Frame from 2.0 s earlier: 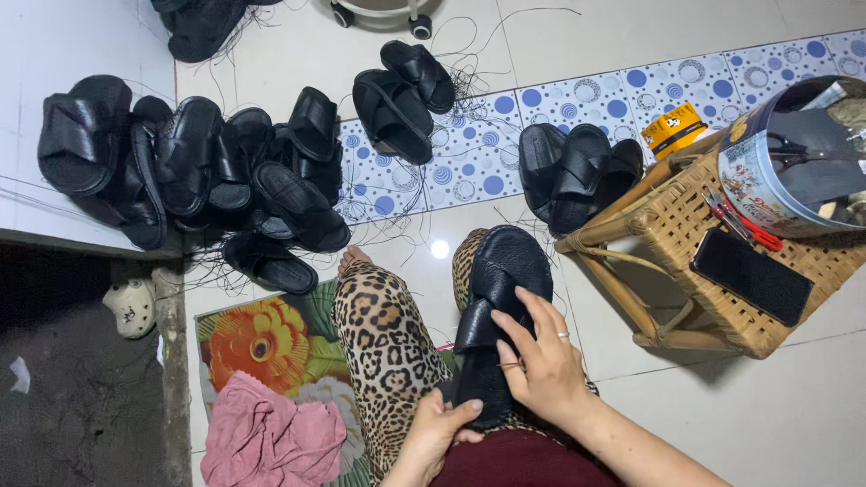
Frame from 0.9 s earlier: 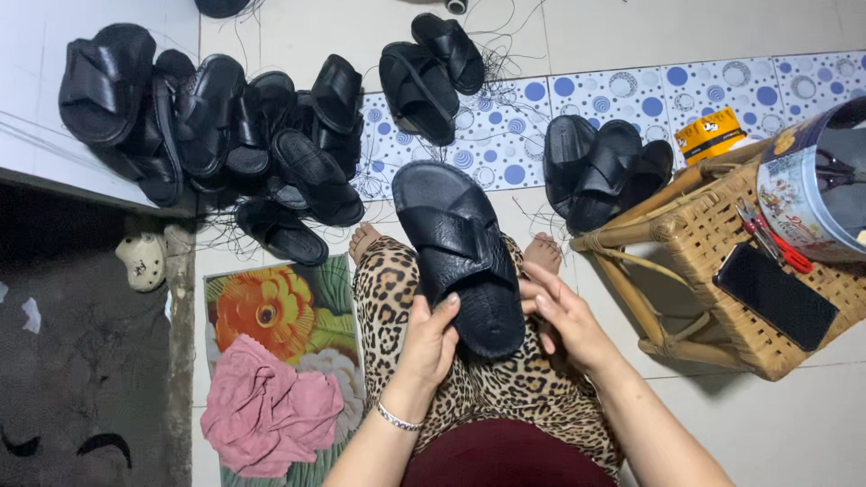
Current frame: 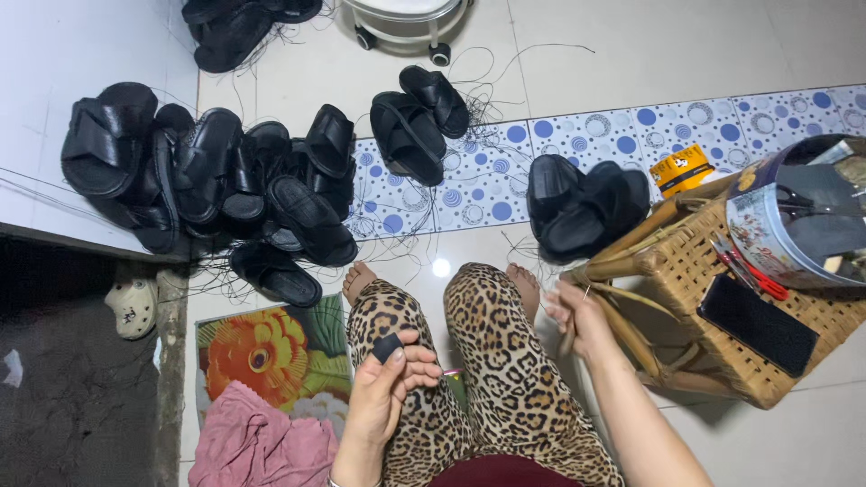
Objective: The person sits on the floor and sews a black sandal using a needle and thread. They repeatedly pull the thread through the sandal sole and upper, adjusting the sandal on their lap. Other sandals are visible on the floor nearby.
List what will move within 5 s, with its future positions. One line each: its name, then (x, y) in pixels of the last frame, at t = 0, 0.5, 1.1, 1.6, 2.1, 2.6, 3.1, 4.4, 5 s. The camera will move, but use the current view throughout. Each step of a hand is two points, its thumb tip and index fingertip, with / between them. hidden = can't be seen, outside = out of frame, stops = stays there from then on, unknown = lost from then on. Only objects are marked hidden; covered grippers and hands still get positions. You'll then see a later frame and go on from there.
black cross-strap sandal: (311, 219) (311, 219) (290, 221) (311, 236) (299, 307) (448, 297) (481, 302) (470, 346) (470, 344)
sewing needle with handle: (568, 338) (526, 365) hidden hidden hidden hidden hidden (513, 344) (500, 338)
left hand: (401, 351)/(416, 337) (407, 345)/(429, 333) (333, 237)/(322, 230) (331, 250)/(323, 259) (326, 346)/(275, 383) (416, 459)/(398, 425) (530, 367)/(525, 360) (421, 343)/(393, 301) (484, 360)/(462, 287)
right hand: (561, 290)/(555, 283) (508, 303)/(497, 294) (498, 325)/(481, 318) unknown

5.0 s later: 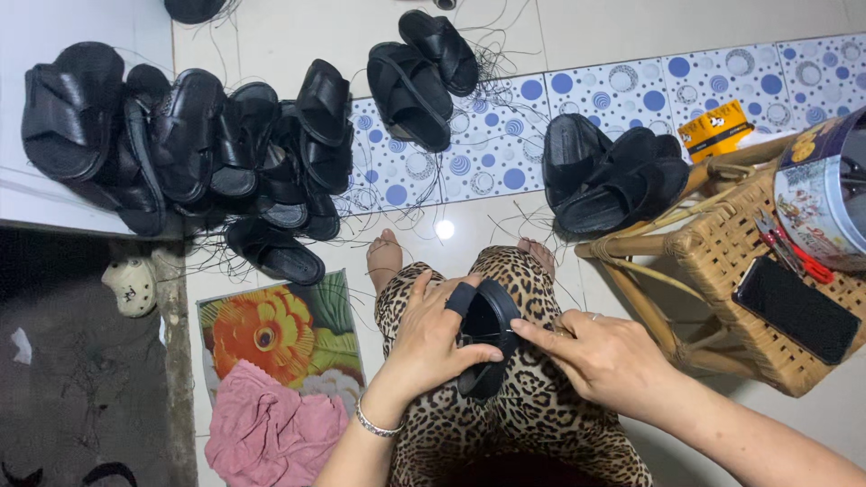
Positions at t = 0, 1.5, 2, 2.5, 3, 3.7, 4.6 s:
sewing needle with handle: (521, 331) (507, 326) (510, 328) (516, 334) (523, 336) (598, 331) (531, 357)
black sewing thread: (480, 338) hidden (491, 329) (497, 331) (499, 332) (501, 334) (486, 350)
left hand: (506, 359)/(480, 279) (502, 355)/(479, 272) (503, 361)/(481, 370) (488, 366)/(489, 365) (500, 346)/(493, 314) (475, 334)/(465, 311) (492, 366)/(493, 337)
right hand: (553, 354)/(516, 325) (516, 327)/(516, 329) (522, 341)/(512, 317) (532, 351)/(516, 322) (571, 354)/(526, 327) (574, 332)/(573, 344) (513, 363)/(500, 356)

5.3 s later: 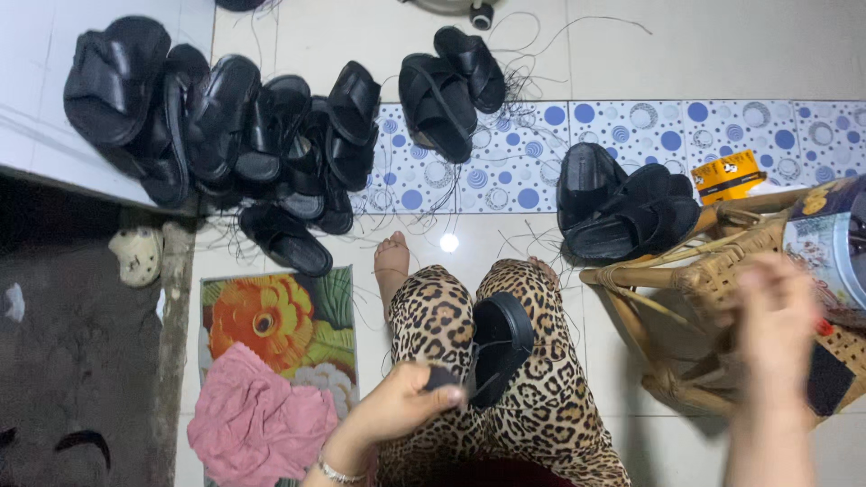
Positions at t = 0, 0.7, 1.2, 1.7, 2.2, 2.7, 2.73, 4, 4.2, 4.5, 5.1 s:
black cross-strap sandal: (499, 346) (499, 346) (499, 346) (499, 346) (499, 337) (500, 339) (499, 340) (520, 336) (499, 344) stops
sewing needle with handle: hidden hidden hidden (538, 338) (533, 333) (523, 327) (523, 328) (552, 346) (628, 354) (610, 353) (593, 351)
black sewing thread: (484, 363) (438, 314) (437, 326) (436, 337) hidden hidden hidden hidden (583, 346) (510, 340) (541, 347)
left hand: (460, 390)/(435, 392) (351, 283)/(378, 298) (456, 331)/(454, 311) (370, 295)/(360, 289) (515, 360)/(491, 291) (517, 356)/(492, 292) (517, 356)/(492, 292) (513, 340)/(508, 316) (481, 314)/(488, 313) (491, 337)/(453, 360) (498, 338)/(483, 291)
right hand: (735, 276)/(740, 265) (572, 288)/(567, 334) (603, 276)/(597, 238) (572, 361)/(538, 328) (570, 359)/(530, 330) (540, 346)/(543, 333) (535, 344)/(544, 333) (601, 367)/(555, 335) (629, 362)/(596, 321) (581, 360)/(593, 387) (563, 349)/(556, 344)

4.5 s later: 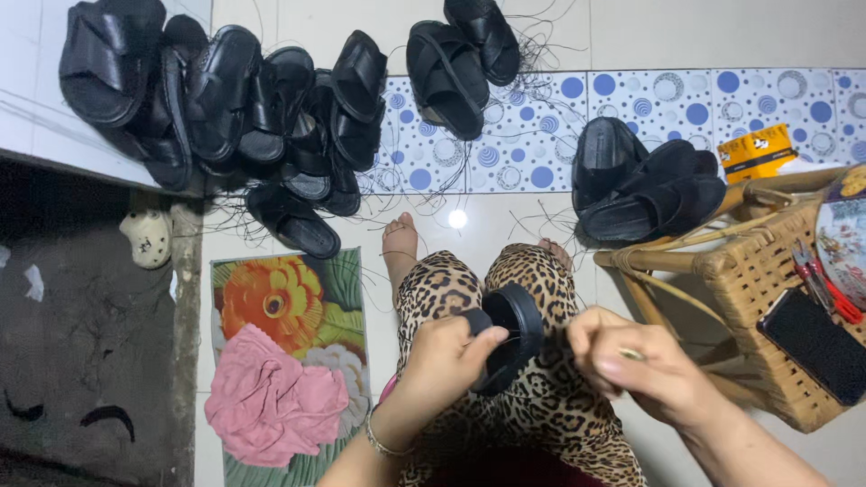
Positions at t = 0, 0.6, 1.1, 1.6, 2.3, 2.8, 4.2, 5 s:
sewing needle with handle: (628, 354) (609, 349) (591, 361) (536, 363) (521, 364) (827, 255) (631, 281) (541, 329)
black sewing thread: (521, 335) (554, 343) (522, 335) (504, 343) (506, 365) (607, 309) (373, 323) hidden
left hand: (501, 331)/(462, 354) (509, 334)/(493, 284) (494, 334)/(489, 302) (505, 353)/(515, 333) (498, 369)/(515, 355) (467, 385)/(433, 397) (289, 302)/(288, 320) (529, 358)/(509, 287)
right hand: (596, 361)/(608, 388) (577, 346)/(570, 340) (557, 357)/(562, 350) (522, 356)/(506, 343) (521, 357)/(517, 340) (801, 236)/(804, 223) (617, 288)/(601, 239) (580, 346)/(539, 324)

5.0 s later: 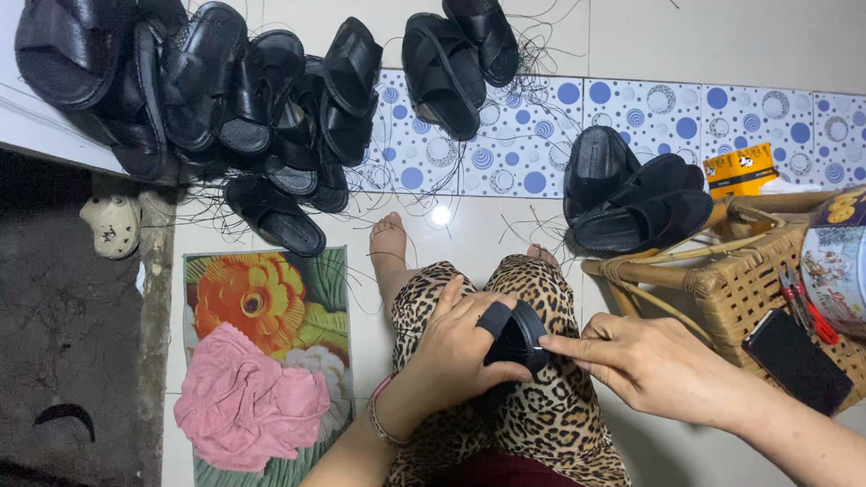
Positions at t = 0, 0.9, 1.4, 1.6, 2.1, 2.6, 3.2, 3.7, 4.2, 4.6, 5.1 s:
black cross-strap sandal: (514, 348) (512, 352) (517, 354) (531, 353) (524, 360) (515, 363) stops
sewing needle with handle: (544, 348) (531, 343) (547, 346) (547, 347) (606, 370) (527, 369) (616, 349) (572, 363) (567, 368) (589, 382) (543, 366)
black sewing thread: hidden hidden hidden hidden (552, 355) (512, 367) (545, 345) (513, 351) (500, 353) (516, 369) (521, 358)
left hand: (534, 381)/(514, 306) (535, 377)/(514, 303) (519, 379)/(521, 377) (525, 357)/(529, 351) (515, 347)/(516, 310) (505, 347)/(516, 330) (514, 365)/(485, 341) (500, 363)/(494, 354) (478, 370)/(476, 364) (488, 383)/(486, 383) (517, 364)/(512, 360)
right hand: (583, 367)/(542, 343) (545, 351)/(553, 339) (558, 359)/(550, 334) (569, 365)/(554, 338) (585, 366)/(567, 371) (531, 374)/(523, 361) (596, 346)/(588, 334) (550, 367)/(548, 343) (542, 365)/(547, 347) (557, 380)/(566, 361) (526, 371)/(526, 365)

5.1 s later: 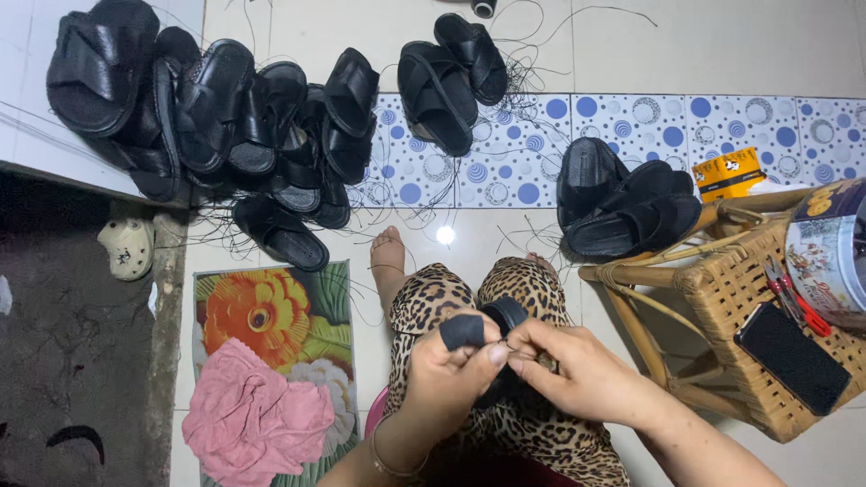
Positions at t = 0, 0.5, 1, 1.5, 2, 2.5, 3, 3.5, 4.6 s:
sewing needle with handle: (530, 356) (557, 356) (585, 357) (695, 297) (783, 250) hidden hidden hidden (600, 375)
black sewing thread: (507, 346) (557, 326) (549, 332) (488, 354) (596, 322) (458, 309) (459, 306) (393, 336) (476, 389)
left hand: (501, 347)/(496, 344) (479, 358)/(488, 345) (527, 342)/(501, 346) (484, 368)/(486, 379) (488, 379)/(457, 403) (434, 297)/(439, 279) (398, 290)/(421, 292) (318, 322)/(315, 326) (483, 393)/(457, 344)
right hand: (515, 361)/(515, 356) (683, 269)/(675, 277) (569, 335)/(560, 352) (519, 358)/(514, 354) (760, 238)/(760, 226) (564, 374)/(571, 387) (556, 277)/(566, 313) (514, 356)/(512, 285) (605, 389)/(581, 340)

